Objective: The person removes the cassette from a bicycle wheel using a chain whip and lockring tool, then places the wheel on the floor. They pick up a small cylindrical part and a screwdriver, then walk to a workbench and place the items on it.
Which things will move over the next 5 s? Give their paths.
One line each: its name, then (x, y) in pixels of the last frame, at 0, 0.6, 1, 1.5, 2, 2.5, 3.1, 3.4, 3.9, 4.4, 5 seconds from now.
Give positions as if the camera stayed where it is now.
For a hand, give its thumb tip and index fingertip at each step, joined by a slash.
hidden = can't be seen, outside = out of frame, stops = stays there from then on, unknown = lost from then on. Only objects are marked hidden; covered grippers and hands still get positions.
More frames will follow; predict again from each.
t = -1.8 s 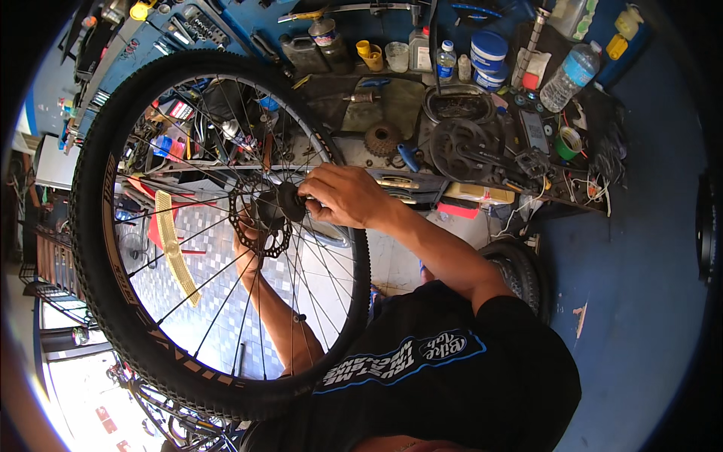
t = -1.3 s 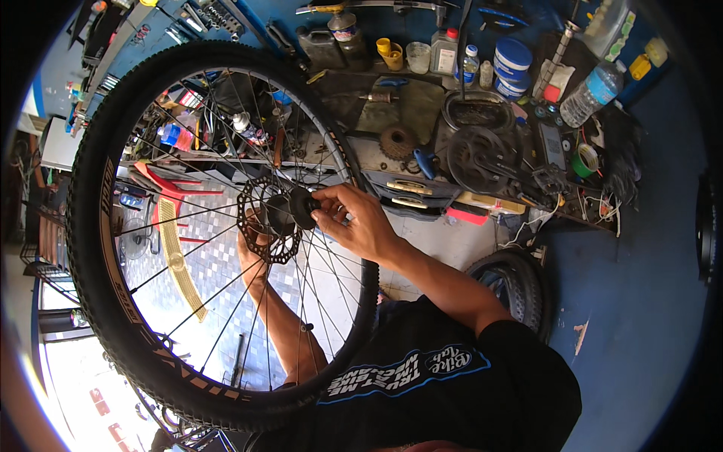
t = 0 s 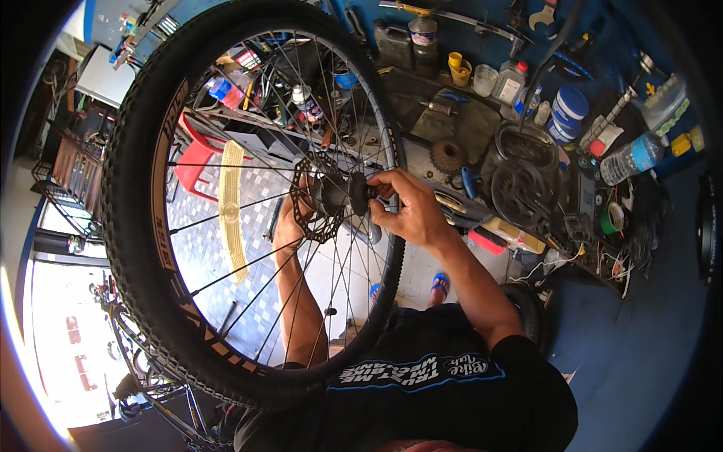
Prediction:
bicycle wheel with disc rotor: (271, 203) (275, 199) (277, 195) (284, 193) stops
left hand: (297, 198)/(302, 185) (307, 196)/(310, 182) (302, 191)/(307, 181) (291, 189)/(299, 181) (293, 189)/(301, 174) (294, 187)/(298, 177) (299, 188)/(308, 174) (294, 188)/(303, 179) (307, 190)/(315, 182) (310, 187)/(316, 185) (311, 184)/(314, 178)

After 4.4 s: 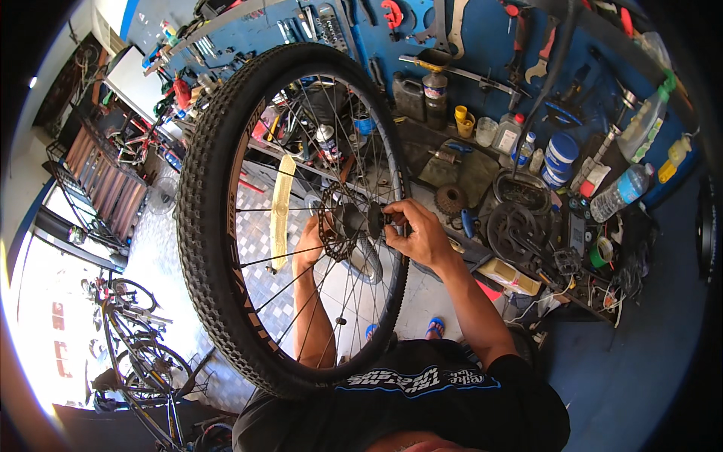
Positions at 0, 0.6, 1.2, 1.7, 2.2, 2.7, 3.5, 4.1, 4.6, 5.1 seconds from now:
small dark axle nut: (387, 219) (389, 218) (387, 218) (383, 219) (384, 219) (385, 218) (386, 219) (388, 220) (389, 218) (418, 211)
left hand: (328, 217)/(334, 217) (330, 215)/(331, 212) (324, 217)/(331, 220) (310, 219)/(319, 213) (311, 217)/(320, 211) (312, 215)/(319, 210) (317, 214)/(324, 214) (321, 215)/(328, 210) (317, 218)/(323, 213) (313, 218)/(318, 210)
right hand: (388, 230)/(389, 210) (388, 229)/(390, 210) (386, 231)/(388, 211) (382, 232)/(386, 211) (383, 232)/(386, 211) (384, 231)/(387, 209) (385, 232)/(388, 211) (387, 230)/(388, 210) (387, 231)/(391, 210) (419, 223)/(419, 205)

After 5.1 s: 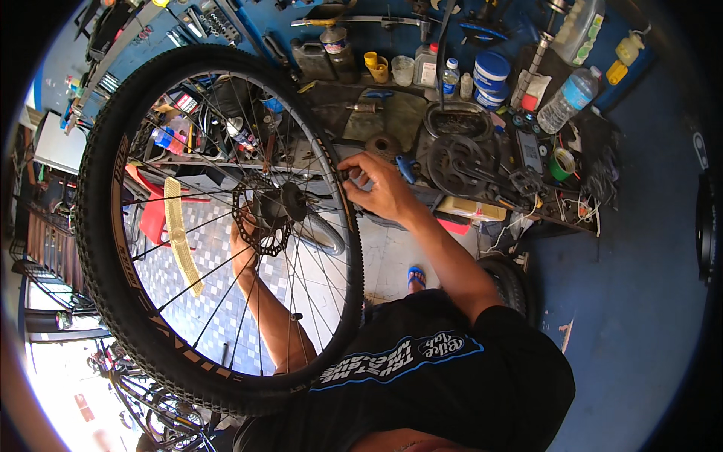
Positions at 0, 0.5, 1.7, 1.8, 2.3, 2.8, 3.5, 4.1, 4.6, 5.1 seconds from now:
rusty cassette sprocket cluster: (382, 146) (382, 146) (378, 149) (378, 148) (435, 120) (483, 122) (465, 119) stops
small dark axle nut: (343, 175) (422, 134) hidden hidden hidden hidden hidden hidden hidden hidden
right hand: (348, 186)/(342, 168) (419, 142)/(424, 121) (379, 155)/(385, 144) (378, 156)/(383, 148) (420, 109)/(429, 111) (482, 128)/(490, 123) (397, 177)/(398, 171) (392, 171)/(397, 164) (446, 105)/(447, 100) (393, 172)/(389, 169)

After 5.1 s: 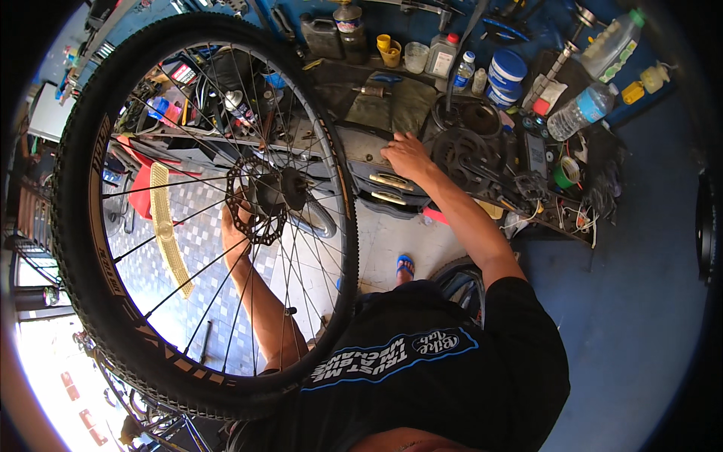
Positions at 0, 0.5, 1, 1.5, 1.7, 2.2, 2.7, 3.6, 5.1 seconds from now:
left hand: (244, 200)/(245, 188) (237, 208)/(236, 194) (239, 203)/(238, 192) (242, 201)/(243, 188) (239, 205)/(239, 192) (240, 202)/(241, 191) (246, 199)/(246, 186) (241, 199)/(245, 186) (249, 198)/(257, 198)
right hand: (393, 161)/(389, 157) (381, 141)/(380, 135) (416, 148)/(414, 147) (416, 163)/(420, 142) (406, 156)/(413, 136) (444, 91)/(456, 91) (474, 107)/(475, 103) (497, 124)/(498, 116) (314, 196)/(312, 185)

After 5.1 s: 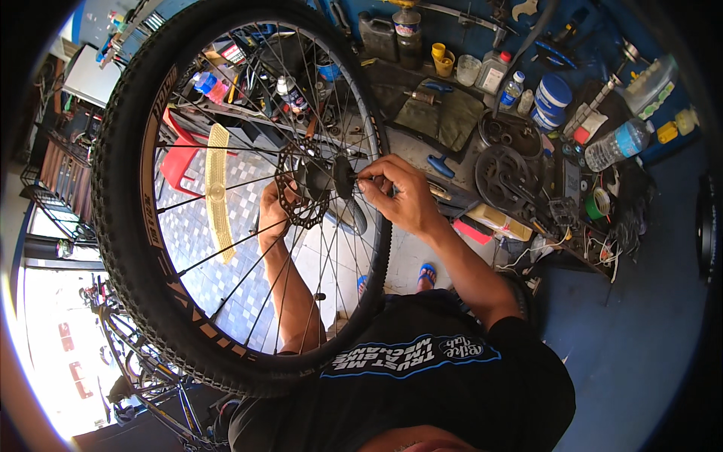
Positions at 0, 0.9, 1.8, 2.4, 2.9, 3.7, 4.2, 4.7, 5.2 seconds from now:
bicycle wheel with disc rotor: (263, 193) (226, 220) (184, 285) (201, 243) (180, 270) (215, 209) (296, 168) (286, 152) (290, 151)
small metal axle washer: (358, 179) (379, 138) hidden hidden hidden hidden hidden hidden hidden
left hand: (294, 181)/(301, 183) (147, 272)/(195, 198) (133, 348)/(143, 282) (130, 298)/(162, 226) (127, 334)/(149, 263) (128, 257)/(181, 165) (190, 143)/(279, 133) (316, 152)/(319, 147) (327, 150)/(324, 148)
right hand: (363, 188)/(362, 178) (379, 139)/(380, 136) (338, 138)/(347, 137) (355, 134)/(357, 131) (347, 134)/(347, 134) (431, 128)/(433, 129) (471, 182)/(468, 178) (427, 157)/(430, 154) (403, 157)/(404, 153)

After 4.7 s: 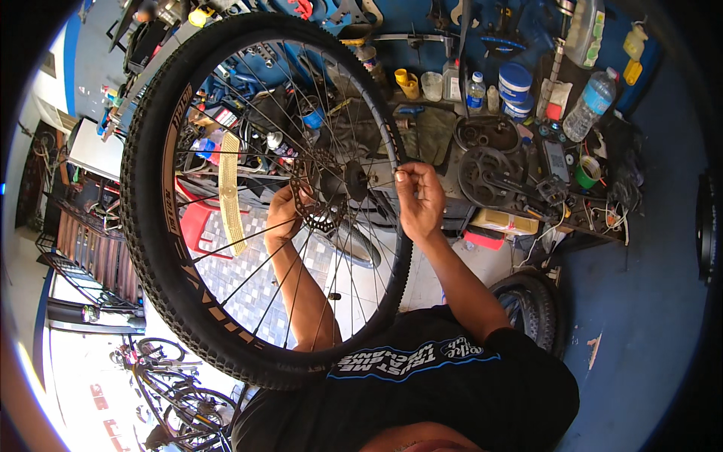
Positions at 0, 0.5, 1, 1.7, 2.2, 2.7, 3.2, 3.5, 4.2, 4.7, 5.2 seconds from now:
small cylindrical axle cone: (368, 179) (372, 181) (369, 179) (368, 176) (366, 178) (370, 177) (384, 171) (413, 162) (498, 124) hidden hidden
right hand: (396, 174)/(399, 171) (377, 180)/(378, 177) (392, 168)/(389, 168) (370, 174)/(374, 172) (367, 181)/(370, 178) (373, 176)/(376, 171) (392, 164)/(386, 165) (428, 154)/(422, 152) (502, 120)/(500, 118) (477, 126)/(481, 126) (472, 130)/(474, 129)

